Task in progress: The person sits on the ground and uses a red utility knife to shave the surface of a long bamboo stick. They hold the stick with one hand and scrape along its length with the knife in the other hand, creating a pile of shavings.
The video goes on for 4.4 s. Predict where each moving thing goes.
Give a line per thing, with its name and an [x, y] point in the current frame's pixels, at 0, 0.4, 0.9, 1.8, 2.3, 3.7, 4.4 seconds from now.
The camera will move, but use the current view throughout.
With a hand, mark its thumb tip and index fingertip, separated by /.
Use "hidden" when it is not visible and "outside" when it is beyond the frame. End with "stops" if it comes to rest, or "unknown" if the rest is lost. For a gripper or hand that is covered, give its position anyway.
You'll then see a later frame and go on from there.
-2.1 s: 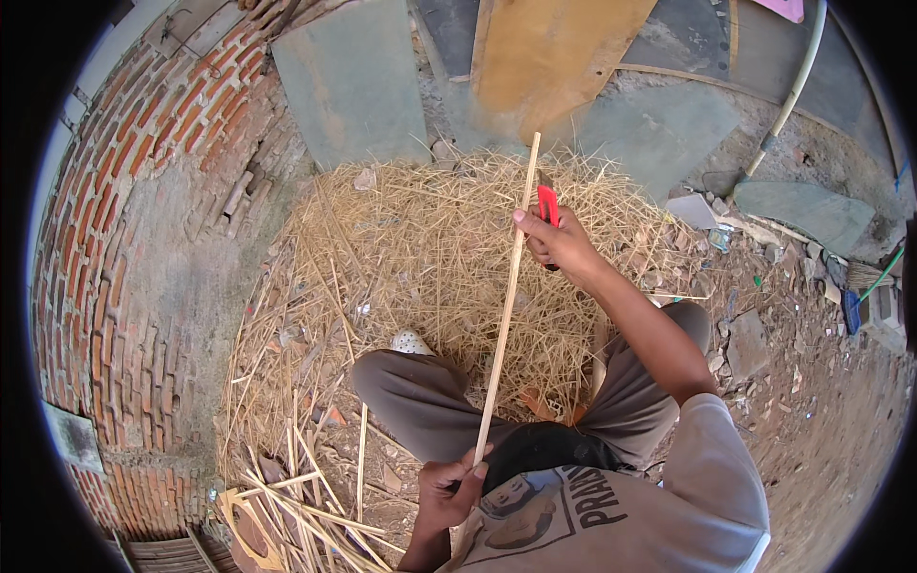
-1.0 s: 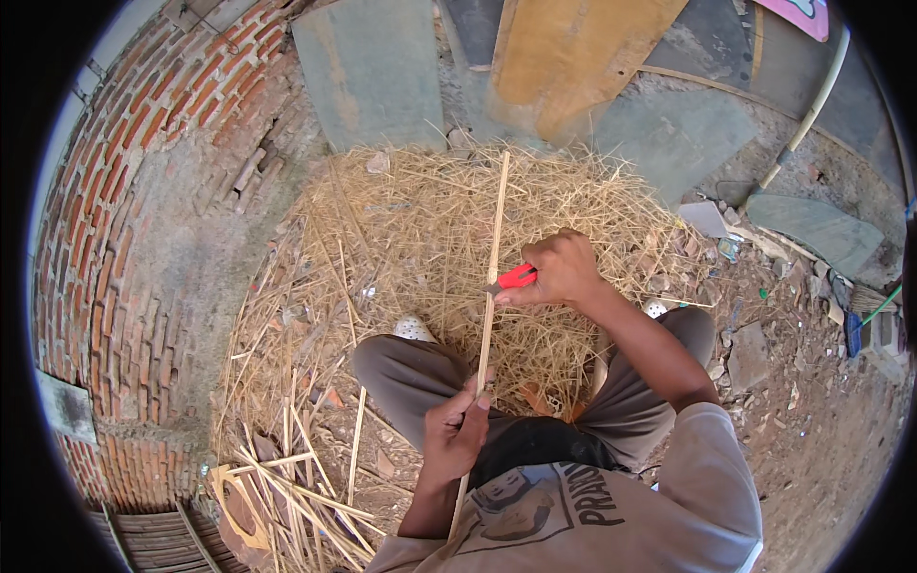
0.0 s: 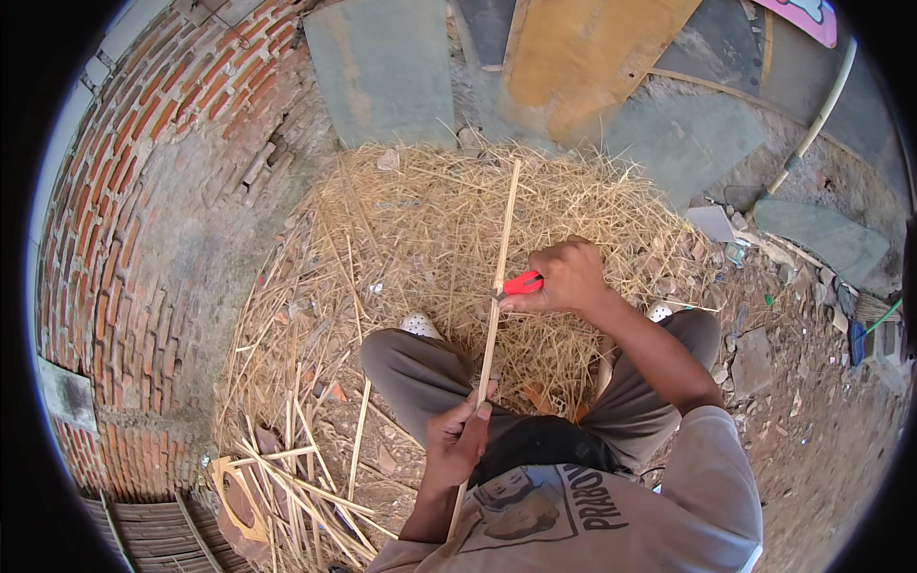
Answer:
long bamboo stick: [491, 334] [467, 341] [487, 336] [491, 333] [485, 356] [480, 331] [507, 333]
red utility knife: [526, 284] [559, 244] [521, 301] [523, 297] [602, 193] [521, 310] [543, 283]
left hand: [483, 409]/[490, 384] [459, 417]/[470, 395] [479, 410]/[485, 385] [489, 411]/[488, 381] [482, 433]/[484, 408] [469, 412]/[477, 388] [483, 422]/[492, 398]
right hand: [502, 307]/[549, 283] [536, 253]/[570, 253] [498, 331]/[543, 301] [500, 326]/[544, 296] [570, 196]/[600, 220] [497, 334]/[539, 309] [521, 292]/[559, 283]

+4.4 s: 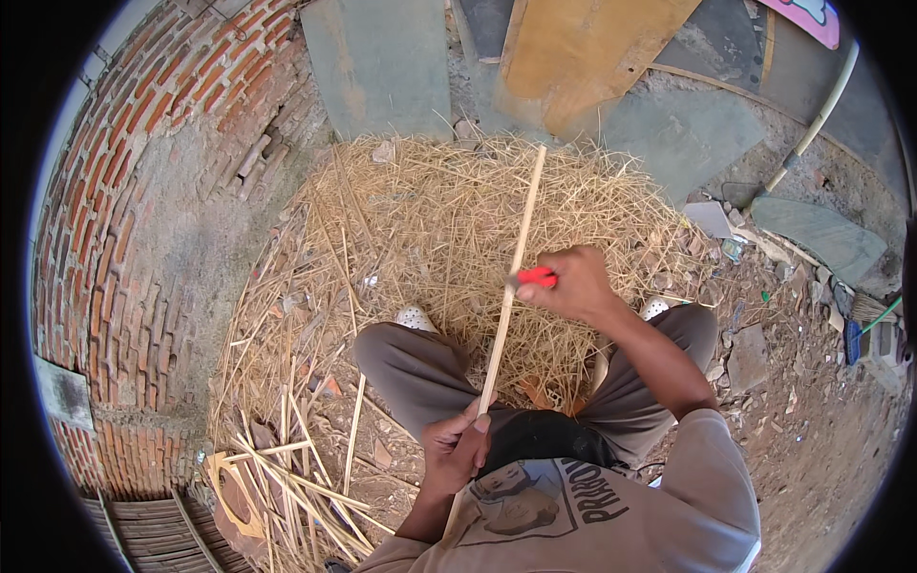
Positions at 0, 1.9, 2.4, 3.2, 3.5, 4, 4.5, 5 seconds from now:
long bamboo stick: [503, 327] [485, 338] [492, 325] [501, 336] [514, 316] [481, 303] [481, 305] [486, 311]
red utility knife: [539, 276] [594, 193] [527, 298] [524, 276] [549, 239] [502, 332] [504, 318] [505, 334]
left hand: [479, 418]/[488, 393] [475, 432]/[487, 408] [479, 417]/[487, 389] [490, 393]/[495, 369] [485, 414]/[493, 392] [474, 391]/[475, 366] [474, 395]/[478, 371] [477, 404]/[476, 380]
right hand: [517, 285]/[555, 277] [563, 193]/[589, 213] [502, 321]/[546, 296] [491, 287]/[512, 304] [519, 240]/[532, 263] [486, 360]/[528, 323] [487, 344]/[531, 315] [489, 350]/[531, 323]

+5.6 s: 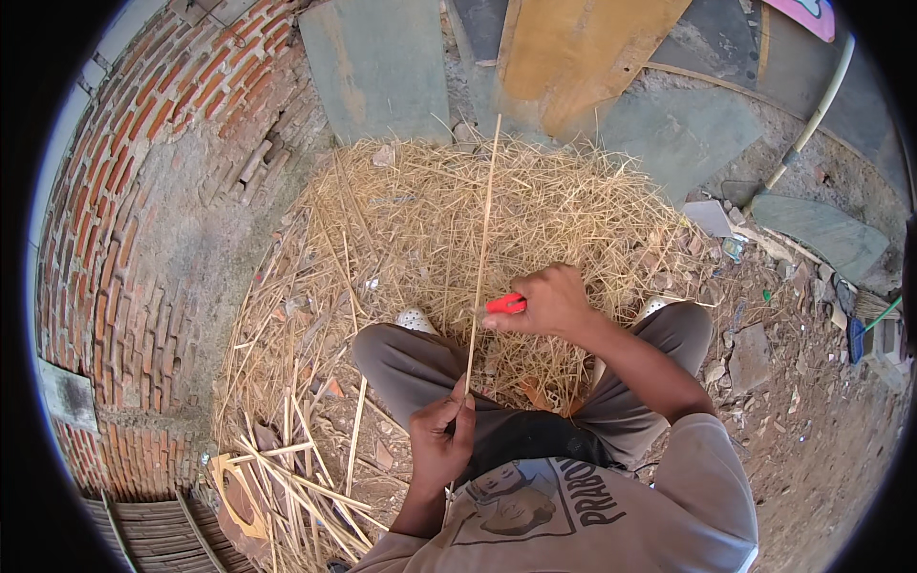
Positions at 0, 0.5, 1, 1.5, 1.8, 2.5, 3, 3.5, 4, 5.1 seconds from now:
long bamboo stick: [477, 311] [480, 315] [500, 324] [472, 337] [481, 328] [509, 342] [465, 323] [504, 322] [482, 315] [470, 339]
red utility knife: [507, 304] [510, 290] [548, 234] [518, 287] [526, 268] [566, 216] [493, 340] [541, 256] [507, 319] [570, 229]
left hand: [469, 401]/[468, 375] [469, 405]/[473, 393] [482, 416]/[486, 406] [458, 427]/[459, 405] [467, 424]/[464, 398] [476, 444]/[481, 424] [455, 404]/[463, 387] [476, 412]/[489, 394] [463, 392]/[481, 375] [447, 443]/[465, 431]
right hand: [485, 336]/[531, 311] [487, 315]/[532, 298] [523, 245]/[565, 243] [498, 300]/[539, 290] [497, 290]/[538, 281] [540, 222]/[574, 240] [477, 358]/[516, 331] [505, 288]/[547, 284] [488, 345]/[532, 312] [546, 231]/[578, 245]

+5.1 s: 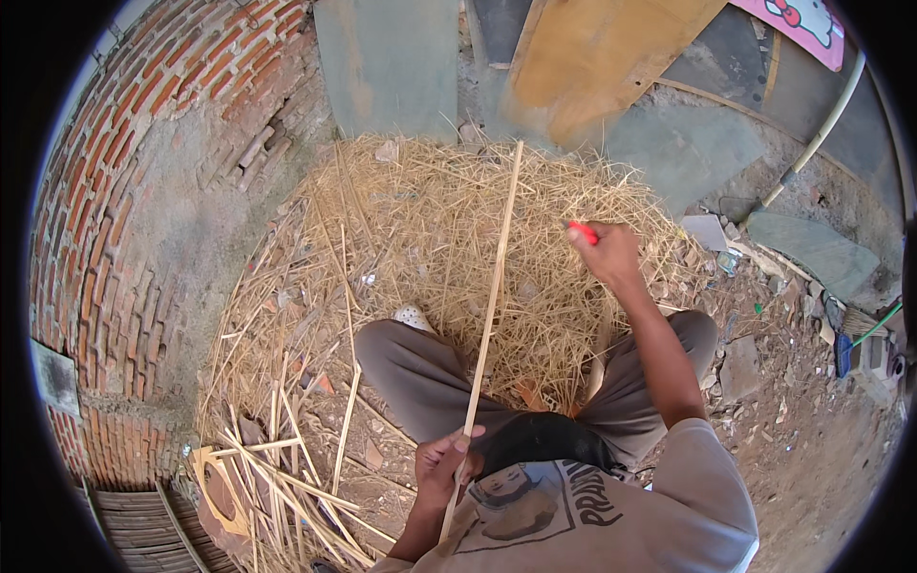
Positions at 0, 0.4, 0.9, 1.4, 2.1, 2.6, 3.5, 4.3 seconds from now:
long bamboo stick: [486, 335] [511, 329] [519, 336] [482, 323] [545, 286] [545, 297] [520, 195] [357, 177]
red utility knife: [585, 232] [552, 260] [580, 206] [519, 279] [600, 214] [632, 201] [538, 268] [564, 267]
left hand: [459, 441]/[477, 429] [478, 435]/[497, 424] [480, 435]/[498, 429] [462, 418]/[476, 407] [475, 455]/[485, 451] [441, 448]/[451, 450] [487, 379]/[482, 365] [336, 266]/[330, 208]
right hand: [563, 232]/[590, 248] [524, 284]/[560, 270] [552, 225]/[585, 239] [495, 283]/[506, 299] [576, 196]/[585, 217] [605, 185]/[609, 199] [505, 287]/[516, 293] [570, 277]/[557, 267]

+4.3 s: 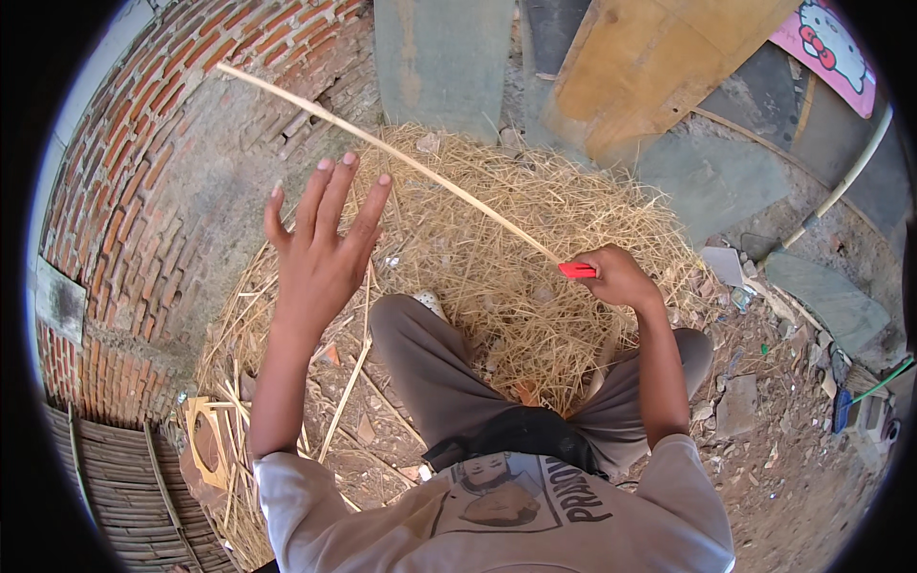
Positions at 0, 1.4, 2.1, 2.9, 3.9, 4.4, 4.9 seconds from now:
long bamboo stick: [401, 156] [512, 251] [500, 267] [543, 312] [510, 263] [520, 284] [571, 349]
red utility knife: [579, 269] [521, 298] [523, 270] hidden [525, 305] [543, 273] [689, 190]
left hand: [371, 226]/[377, 173] [482, 359]/[487, 348] [471, 384]/[478, 376] [464, 445]/[476, 444] [473, 345]/[493, 353] [473, 373]/[490, 385] [472, 451]/[486, 471]
right hand: [584, 280]/[572, 268] [501, 315]/[545, 301] [516, 275]/[559, 265] [690, 184]/[698, 217] [505, 325]/[546, 303] [526, 282]/[563, 274] [682, 175]/[689, 205]

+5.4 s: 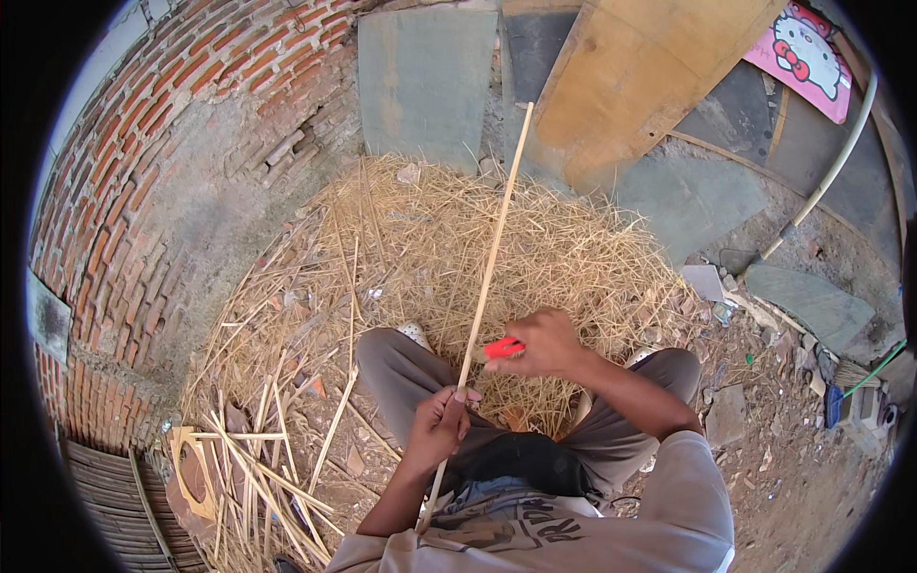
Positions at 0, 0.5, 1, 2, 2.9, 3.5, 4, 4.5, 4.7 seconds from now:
long bamboo stick: [480, 311] [500, 299] [506, 303] [539, 369] [496, 302] [503, 316] [541, 346] [479, 312] [455, 299]
red utility knife: [504, 348] [512, 333] [524, 313] hidden [502, 357] [527, 310] [625, 204] [564, 303] [533, 346]
left hand: [458, 393]/[476, 400] [472, 382]/[489, 395] [467, 380]/[486, 396] [465, 477]/[482, 489] [480, 399]/[486, 372] [475, 420]/[482, 392] [465, 480]/[475, 456] [448, 445]/[458, 426] [444, 394]/[460, 380]
right hand: [490, 365]/[526, 342] [494, 354]/[537, 332] [507, 323]/[546, 311] [664, 195]/[662, 231] [489, 369]/[532, 348] [509, 325]/[551, 309] [606, 202]/[630, 216] [614, 256]/[642, 278] [522, 359]/[558, 355]

